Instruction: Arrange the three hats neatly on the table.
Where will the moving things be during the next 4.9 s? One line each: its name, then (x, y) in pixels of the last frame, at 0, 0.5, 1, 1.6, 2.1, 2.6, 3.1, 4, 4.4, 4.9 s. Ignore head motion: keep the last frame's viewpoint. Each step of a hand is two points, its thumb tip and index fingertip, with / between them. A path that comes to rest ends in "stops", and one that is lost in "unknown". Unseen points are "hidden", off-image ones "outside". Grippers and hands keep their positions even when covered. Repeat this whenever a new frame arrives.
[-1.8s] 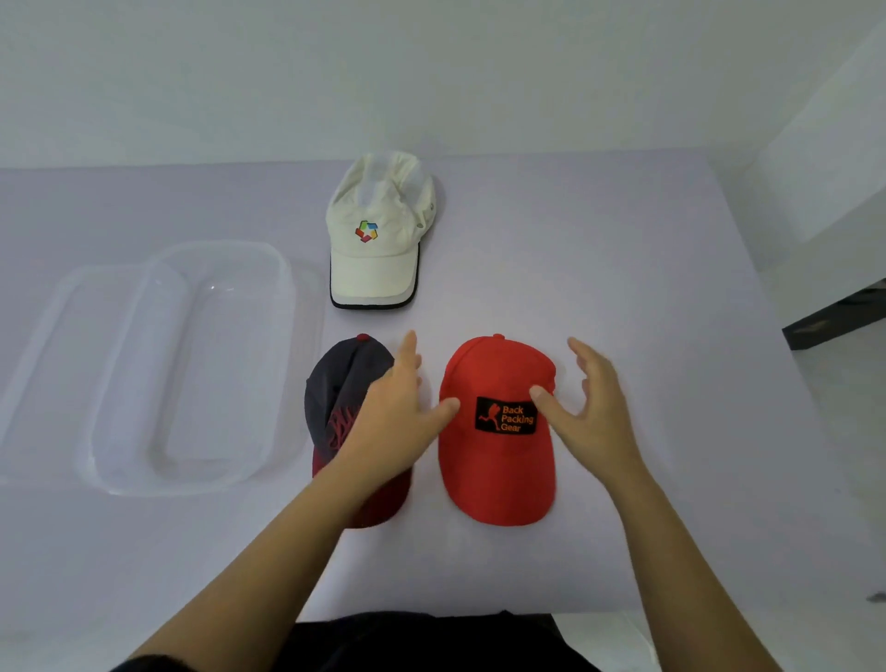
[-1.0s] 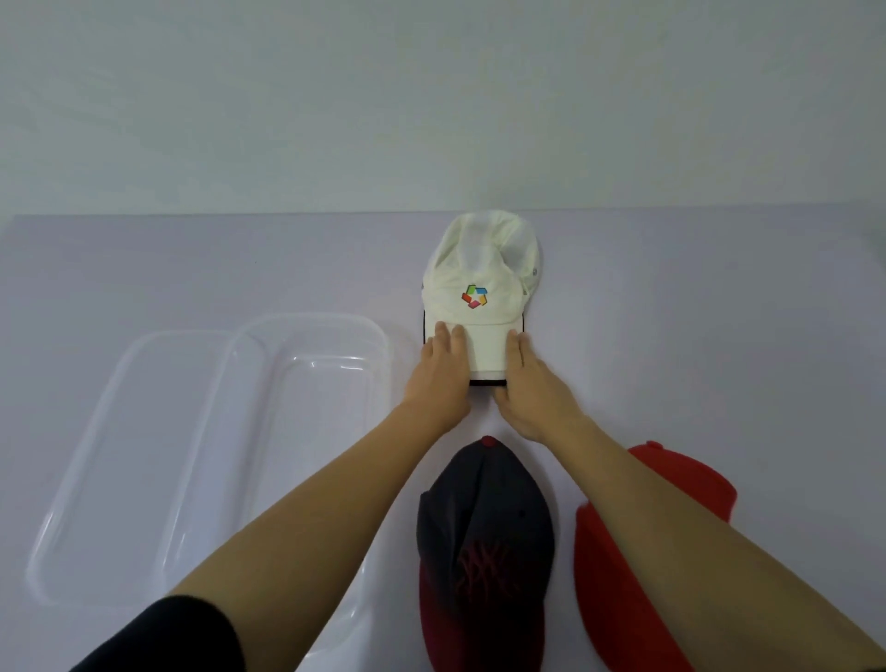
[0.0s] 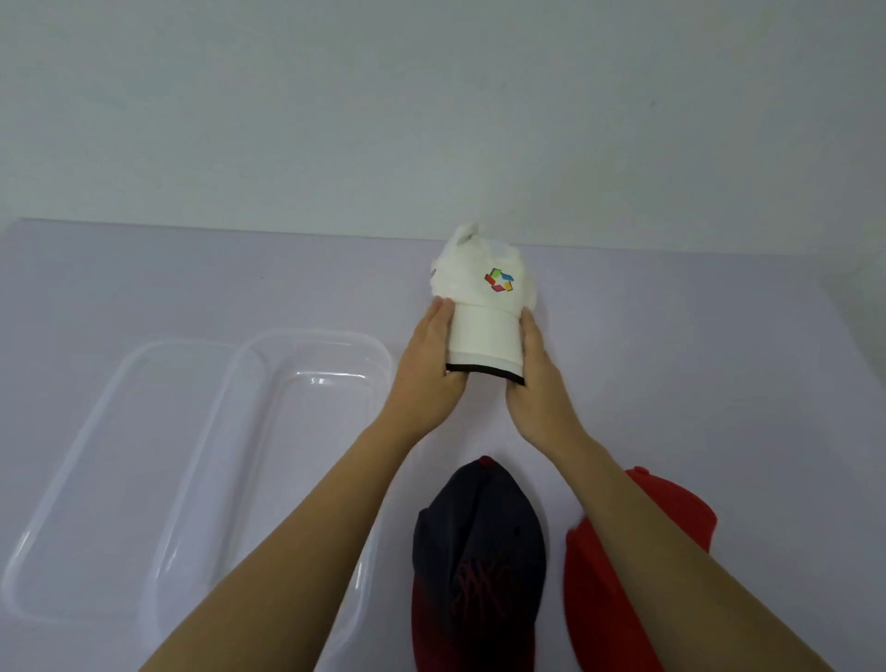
white cap with colorful star logo: (486, 299) (488, 294) (481, 315) (506, 343) (518, 332) (501, 312) (492, 357) (485, 375) (482, 384) (485, 386)
left hand: (457, 353)/(444, 298) (469, 366)/(461, 298) (456, 274)/(469, 272) (507, 268)/(513, 275) (496, 325)/(515, 324) (482, 302)/(485, 291) (468, 347)/(467, 354) (454, 322)/(448, 302) (464, 336)/(459, 338) (478, 332)/(478, 336)
right hand: (499, 369)/(518, 305) (494, 358)/(504, 294) (493, 384)/(484, 321) (535, 308)/(522, 284) (574, 269)/(542, 276) (548, 295)/(513, 293) (525, 343)/(512, 356) (514, 357)/(521, 321) (498, 349)/(505, 334) (499, 327)/(492, 334)

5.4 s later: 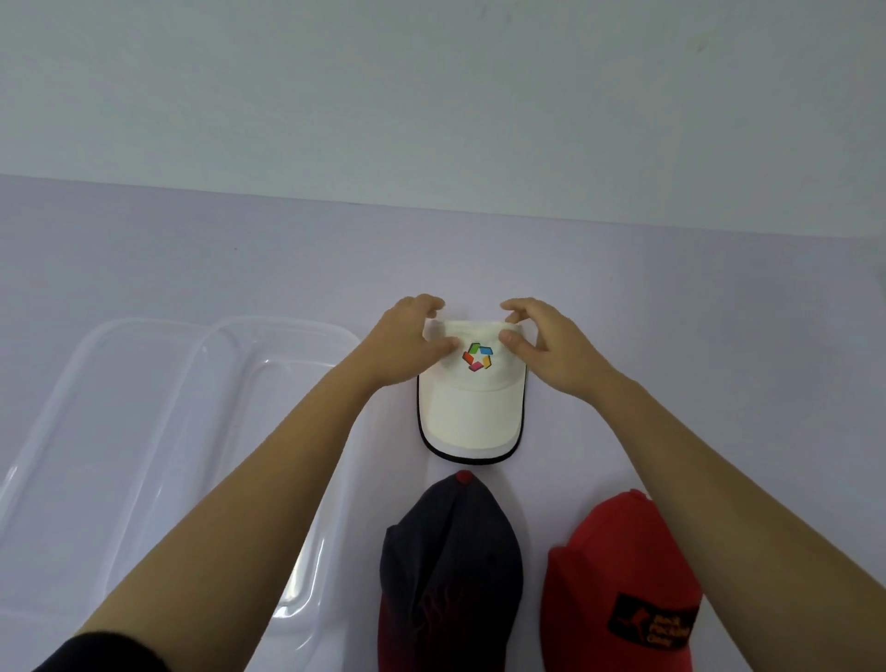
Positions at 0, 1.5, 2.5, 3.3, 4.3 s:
white cap with colorful star logo: (472, 388) (471, 388) (475, 384) (463, 364) (463, 364)
red cap with black patch: (620, 596) (620, 596) (620, 596) (620, 596) (633, 615)
left hand: (452, 336)/(441, 308) (422, 370)/(420, 357) (459, 420)/(462, 366) (584, 531)/(555, 452) (616, 532)/(637, 545)
right hand: (504, 332)/(501, 310) (494, 398)/(518, 350) (472, 427)/(483, 363) (679, 551)/(682, 467) (728, 558)/(690, 567)

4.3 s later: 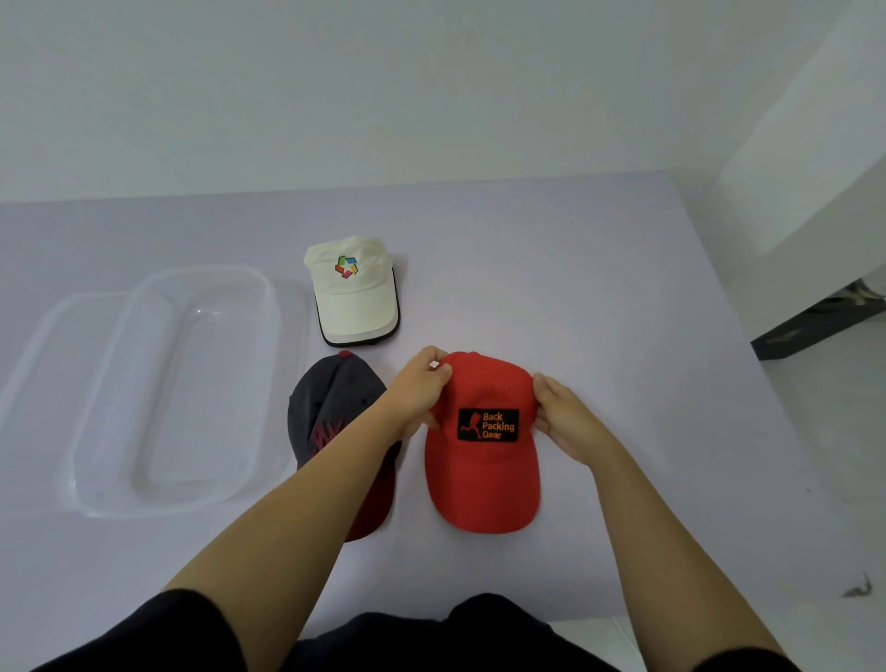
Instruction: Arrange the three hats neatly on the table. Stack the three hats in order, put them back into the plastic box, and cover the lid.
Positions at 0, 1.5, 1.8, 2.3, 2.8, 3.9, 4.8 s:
dark gray cap with maroon brim: (336, 436) (336, 436) (342, 450) (348, 479) (368, 457) (167, 405) (193, 415)
left hand: (447, 366)/(458, 369) (308, 382)/(282, 353) (329, 410)/(312, 396) (316, 442)/(340, 409) (344, 416)/(358, 417) (140, 385)/(159, 374) (334, 357)/(330, 316)
right hand: (532, 376)/(507, 387) (373, 406)/(385, 358) (326, 440)/(358, 395) (356, 448)/(345, 437) (366, 423)/(365, 404) (230, 416)/(261, 408) (410, 361)/(440, 325)

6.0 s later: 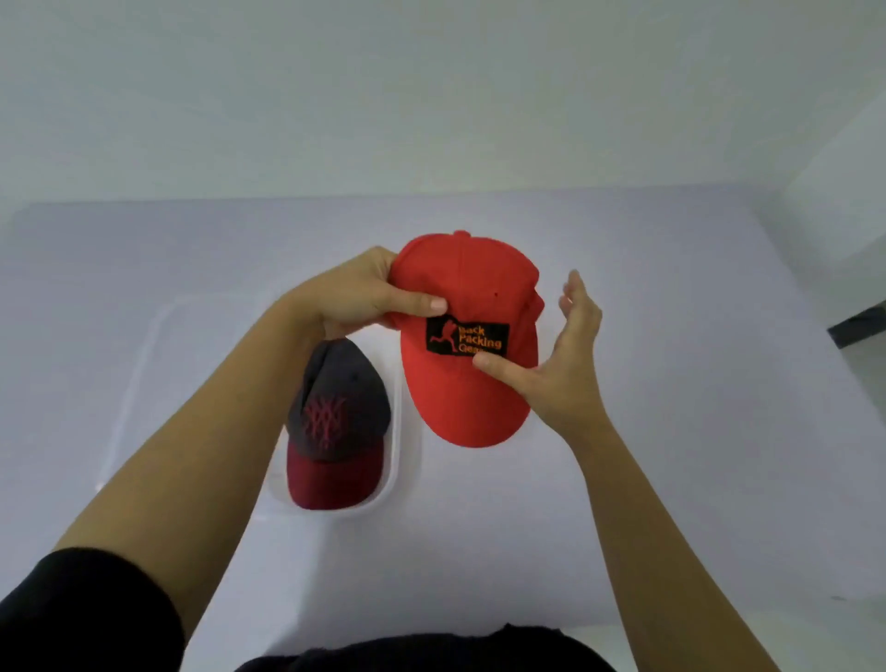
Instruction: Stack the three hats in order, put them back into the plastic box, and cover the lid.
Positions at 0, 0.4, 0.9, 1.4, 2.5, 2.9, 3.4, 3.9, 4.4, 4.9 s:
white cap with colorful star logo: (457, 296) (457, 296) (457, 296) (457, 296) (457, 296) (458, 296) (467, 320) (419, 238) (302, 261) (297, 287)
red cap with black patch: (467, 337) (256, 237) (266, 241) (319, 353) (332, 342) (331, 340) (331, 338) (329, 337) (319, 335) (312, 336)
dark gray cap with maroon brim: (336, 423) (336, 423) (305, 430) (301, 434) (317, 425) (320, 424) (320, 425) (319, 425) (312, 421) (305, 423)
left hand: (450, 319)/(454, 304) (223, 230)/(232, 205) (235, 240)/(241, 219) (295, 371)/(281, 382) (306, 380)/(325, 349) (308, 380)/(328, 349) (309, 378)/(328, 348) (307, 379)/(327, 348) (298, 384)/(306, 352) (295, 389)/(292, 354)
right hand: (472, 359)/(563, 277) (304, 426)/(362, 337) (294, 457)/(339, 364) (291, 459)/(342, 356) (450, 314)/(471, 237) (453, 304)/(473, 258) (465, 311)/(485, 303) (417, 223)/(444, 221) (305, 254)/(316, 251) (289, 289)/(321, 287)

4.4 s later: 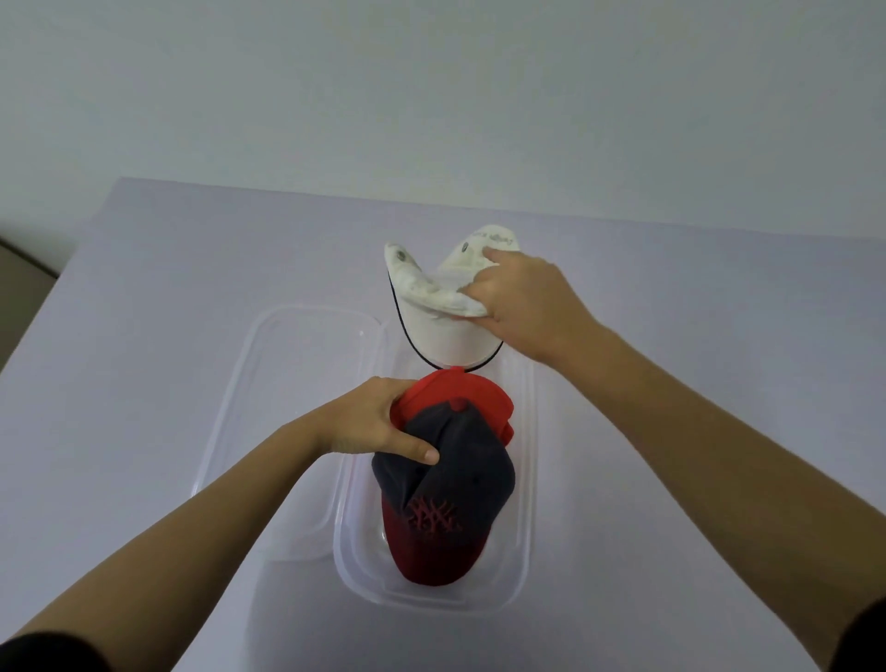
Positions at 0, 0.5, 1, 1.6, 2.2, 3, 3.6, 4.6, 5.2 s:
white cap with colorful star logo: (448, 305) (443, 336) (448, 345) (441, 350) (442, 355) (446, 341) stops
red cap with black patch: (457, 392) (456, 398) (450, 392) (450, 392) (450, 401) (445, 378) stops
clear plastic lid: (291, 427) (291, 427) (291, 427) (291, 427) (291, 427) (291, 427) (291, 427) (184, 347) (434, 440)
left hand: (438, 455)/(449, 416) (439, 464)/(443, 424) (437, 453)/(447, 409) (435, 447)/(448, 384) (437, 459)/(452, 405) (398, 364)/(389, 366) (379, 409)/(367, 391) (76, 413)/(4, 350) (373, 455)/(335, 421)
right hand: (462, 301)/(467, 295) (440, 342)/(471, 339) (441, 350)/(474, 343) (447, 374)/(443, 324) (452, 383)/(458, 313) (476, 388)/(495, 367) (468, 443)/(499, 410) (506, 476)/(532, 440) (502, 467)/(528, 432)

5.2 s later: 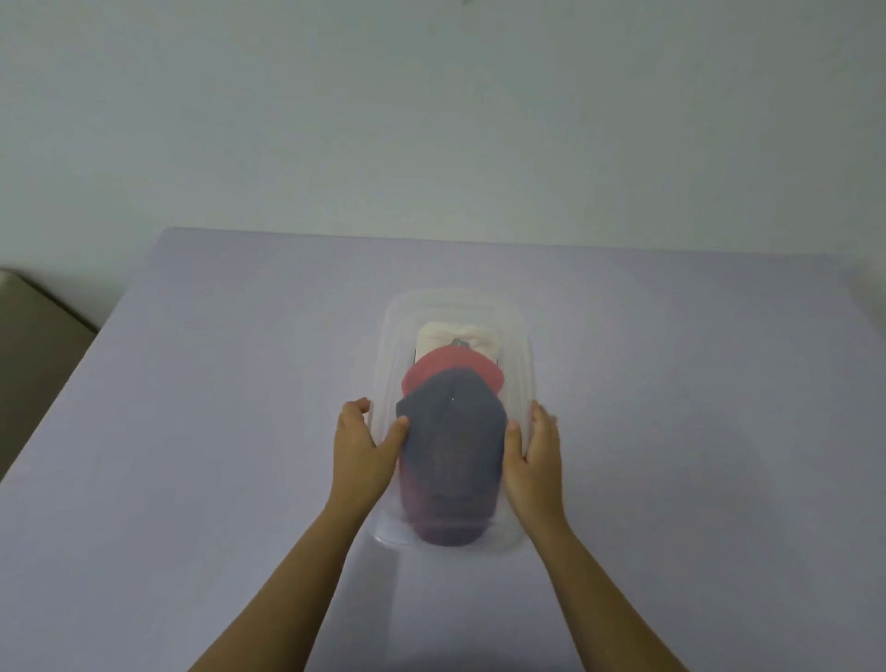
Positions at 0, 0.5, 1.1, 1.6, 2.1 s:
white cap with colorful star logo: (455, 337) (455, 337) (455, 337) (458, 335) (511, 262)
red cap with black patch: (453, 362) (453, 362) (453, 362) (452, 362) (508, 281)
dark gray cap with maroon brim: (450, 454) (450, 454) (450, 454) (453, 455) (509, 363)
clear plastic box: (451, 432) (451, 432) (451, 432) (458, 431) (513, 346)
clear plastic lid: (451, 420) (458, 425) (459, 426) (458, 425) (516, 337)
left hand: (407, 417)/(371, 397) (414, 414)/(396, 377) (419, 418)/(399, 379) (391, 446)/(372, 428) (460, 344)/(439, 333)
right hand: (513, 424)/(532, 400) (512, 422)/(538, 389) (514, 421)/(538, 389) (503, 469)/(539, 443) (565, 367)/(592, 352)

